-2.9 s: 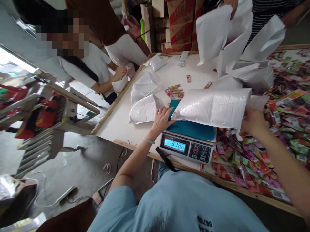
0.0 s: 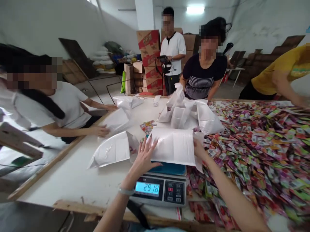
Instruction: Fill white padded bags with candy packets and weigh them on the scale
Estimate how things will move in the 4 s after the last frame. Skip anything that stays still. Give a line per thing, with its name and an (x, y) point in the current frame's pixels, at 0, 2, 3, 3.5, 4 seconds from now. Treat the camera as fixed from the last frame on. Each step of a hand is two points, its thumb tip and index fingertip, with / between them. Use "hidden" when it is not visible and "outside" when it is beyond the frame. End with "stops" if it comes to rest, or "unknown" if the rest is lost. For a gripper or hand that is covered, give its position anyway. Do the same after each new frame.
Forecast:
white padded bag: (173, 146) hidden (118, 137) stops
white padded bag: hidden (166, 115) (166, 148) (171, 147) (170, 147)
right hand: (182, 142)/(182, 143) (165, 106)/(167, 108) (192, 155)/(190, 157) (183, 157)/(183, 150) (185, 149)/(187, 146)

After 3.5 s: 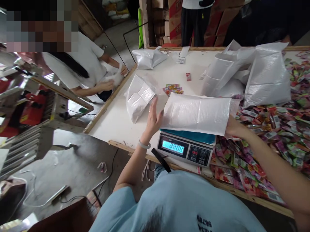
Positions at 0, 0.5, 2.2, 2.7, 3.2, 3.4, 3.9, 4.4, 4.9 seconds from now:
white padded bag: (199, 114) (197, 114) (197, 114) (199, 115) (199, 115) (199, 115) (127, 104) (132, 96) (138, 92)
white padded bag: hidden hidden hidden hidden hidden hidden hidden (210, 55) (203, 113)
left hand: (162, 112)/(158, 98) (151, 117)/(148, 106) (160, 113)/(160, 103) (149, 117)/(146, 109) (156, 116)/(154, 105) (194, 130)/(198, 112) (124, 120)/(123, 114) (132, 105)/(133, 98) (149, 112)/(143, 100)
right hand: (212, 126)/(212, 118) (217, 117)/(219, 115) (228, 112)/(228, 111) (271, 116)/(275, 115) (271, 120)/(275, 119) (253, 118)/(251, 117) (232, 58)/(237, 47) (218, 2)/(225, 25) (240, 131)/(236, 130)

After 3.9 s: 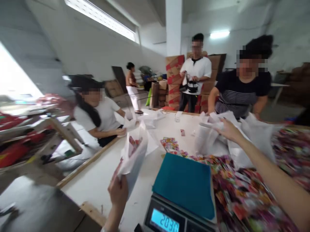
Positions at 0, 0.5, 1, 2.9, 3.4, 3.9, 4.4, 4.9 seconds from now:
white padded bag: (133, 155) (137, 145) (145, 144) stops
white padded bag: hidden (199, 127) (200, 174) (200, 174) (200, 174) (200, 174) (195, 167) (178, 154)
left hand: (124, 171)/(126, 164) (134, 154)/(137, 147) (150, 165)/(147, 153) (165, 167)/(167, 155) (171, 169)/(173, 155) (198, 195)/(201, 170) (175, 173)/(186, 166) (161, 159)/(165, 156)
right hand: (217, 128)/(218, 121) (198, 106)/(205, 114) (239, 203)/(237, 200) (265, 194)/(261, 183) unknown

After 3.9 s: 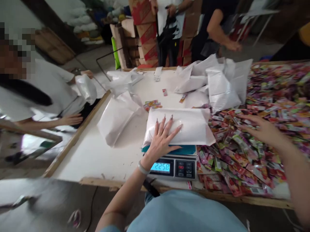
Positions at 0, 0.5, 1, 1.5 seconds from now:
white padded bag: (178, 126) (174, 124) (157, 117) (114, 126)
left hand: (181, 145)/(181, 126) (157, 136)/(165, 126) (140, 127)/(144, 124) (109, 142)/(104, 132)
right hand: (237, 125)/(236, 119) (200, 128)/(195, 131) (226, 113)/(229, 119) (192, 80)/(194, 75)

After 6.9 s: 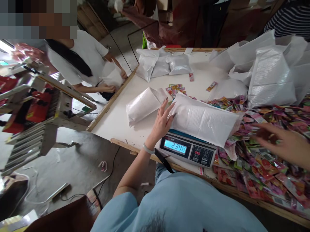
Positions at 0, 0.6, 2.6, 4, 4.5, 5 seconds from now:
white padded bag: (204, 120) (199, 118) (205, 121) (202, 116) (201, 116) (146, 87)
left hand: (171, 116)/(175, 104) (173, 115)/(178, 103) (170, 114)/(174, 102) (167, 118)/(161, 101) (172, 120)/(166, 103) (142, 104)/(143, 100)
right hand: (252, 136)/(248, 125) (229, 139)/(226, 135) (285, 124)/(298, 127) (219, 124)/(212, 121) (208, 126)/(203, 121) (269, 57)/(280, 47)

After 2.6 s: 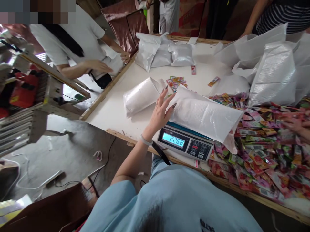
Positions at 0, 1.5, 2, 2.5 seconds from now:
white padded bag: (206, 116) (203, 110) (202, 111) (146, 77)
left hand: (171, 107)/(176, 94) (167, 111)/(163, 91) (172, 113)/(168, 94) (141, 95)/(142, 90)
right hand: (283, 122)/(293, 126) (218, 120)/(212, 117) (207, 122)/(203, 117) (277, 54)/(289, 44)

